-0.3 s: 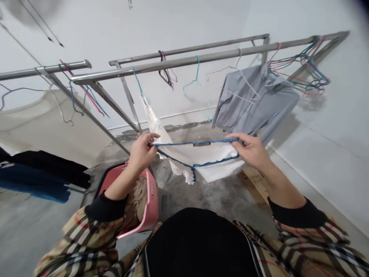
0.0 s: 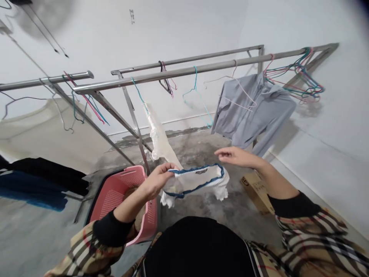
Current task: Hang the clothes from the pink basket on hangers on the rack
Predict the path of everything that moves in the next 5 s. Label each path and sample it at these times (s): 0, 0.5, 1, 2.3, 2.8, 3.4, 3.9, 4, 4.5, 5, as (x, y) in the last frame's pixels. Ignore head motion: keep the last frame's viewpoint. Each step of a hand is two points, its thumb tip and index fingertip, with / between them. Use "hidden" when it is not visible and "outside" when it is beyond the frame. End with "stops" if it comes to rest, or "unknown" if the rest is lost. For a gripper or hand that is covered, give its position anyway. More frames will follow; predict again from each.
white top with blue trim: (195, 183) (171, 210) (175, 187) (182, 209) (178, 218) (191, 210) (232, 218) (249, 219) (294, 224) (294, 218)
turquoise hanger: (197, 99) (196, 98) (219, 154) (199, 191) (197, 212) (198, 200) (234, 203) (252, 206) (310, 219) (305, 210)
left hand: (178, 173)/(177, 171) (182, 190)/(179, 191) (164, 175)/(166, 170) (180, 196)/(184, 190) (175, 212)/(182, 205) (165, 201)/(171, 195) (199, 199)/(203, 193) (214, 201)/(218, 196) (259, 211)/(259, 207) (256, 207)/(253, 202)
right hand: (220, 156)/(215, 153) (203, 107)/(201, 107) (226, 179)/(224, 177) (213, 201)/(216, 199) (190, 197)/(191, 195) (224, 203)/(221, 202) (277, 215)/(271, 209) (295, 217)/(288, 211) (346, 225)/(336, 219) (340, 209)/(330, 204)

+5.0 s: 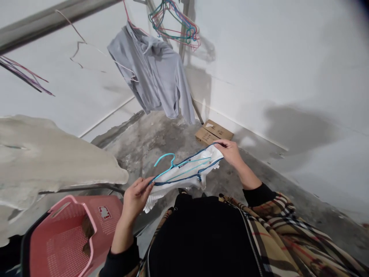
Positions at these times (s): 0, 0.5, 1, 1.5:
white top with blue trim: (186, 172) (156, 155) (112, 134) hidden
turquoise hanger: (178, 168) (150, 151) (84, 99) hidden
left hand: (153, 183)/(155, 179) (130, 163)/(134, 160) (92, 161)/(90, 156) (86, 196)/(87, 192)
right hand: (214, 145)/(212, 144) (184, 143)/(182, 138) (118, 102)/(130, 108) unknown

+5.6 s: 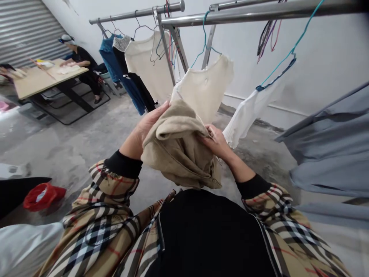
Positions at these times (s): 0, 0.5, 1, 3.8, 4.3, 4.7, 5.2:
khaki shirt: (182, 146) (170, 136) (171, 131) (175, 143) (180, 169) (180, 168) (184, 188)
pale pink hanger: hidden (194, 97) hidden (184, 167) (191, 146) (206, 162) (203, 174)
right hand: (198, 136)/(203, 132) (194, 115)/(198, 112) unknown

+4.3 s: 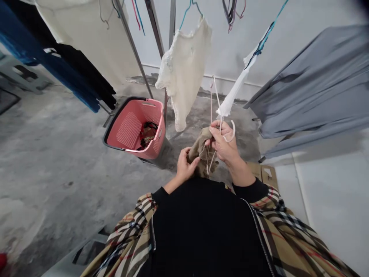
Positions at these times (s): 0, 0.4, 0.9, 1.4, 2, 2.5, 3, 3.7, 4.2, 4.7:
khaki shirt: (203, 152) (204, 152) (216, 169) (266, 178) (287, 180) (264, 178) (265, 172) (286, 180) (266, 180) (270, 174)
pale pink hanger: (218, 123) (236, 135) (229, 149) (269, 151) (291, 157) (313, 197) (284, 185) (306, 181) (332, 179) (274, 164)
left hand: (199, 159)/(193, 152) (195, 139)/(201, 138) (227, 149)/(223, 154) (262, 173)/(255, 166) (292, 170)/(281, 170) (271, 155)/(261, 154) (279, 179)/(275, 173) (275, 165)/(272, 161) (289, 166)/(287, 160) (252, 163)/(249, 158)
right hand: (210, 126)/(213, 126) (228, 138)/(228, 132) (231, 158)/(227, 156) (276, 167)/(270, 164) (299, 172)/(294, 167) (329, 201)/(313, 198) (286, 175)/(275, 180) (313, 179)/(309, 175) (269, 175)/(266, 167) (294, 173)/(287, 168)

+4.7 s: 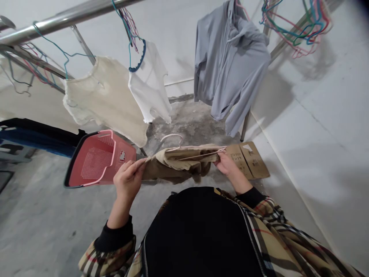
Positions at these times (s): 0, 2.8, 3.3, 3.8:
khaki shirt: (182, 163) hidden (128, 115) (128, 115)
left hand: (144, 164)/(145, 159) (138, 189)/(137, 182) (117, 199)/(116, 193) (94, 185)/(94, 180)

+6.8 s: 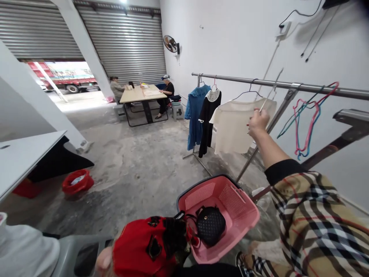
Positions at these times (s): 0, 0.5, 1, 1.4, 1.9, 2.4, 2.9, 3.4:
red patterned garment: hidden (160, 212) (194, 217) outside hidden hidden hidden hidden
light gray hanger: (266, 100) (215, 191) (228, 243) hidden hidden hidden hidden hidden
right hand: (256, 113)/(254, 109) (221, 192)/(222, 189) (216, 243)/(222, 239) unknown

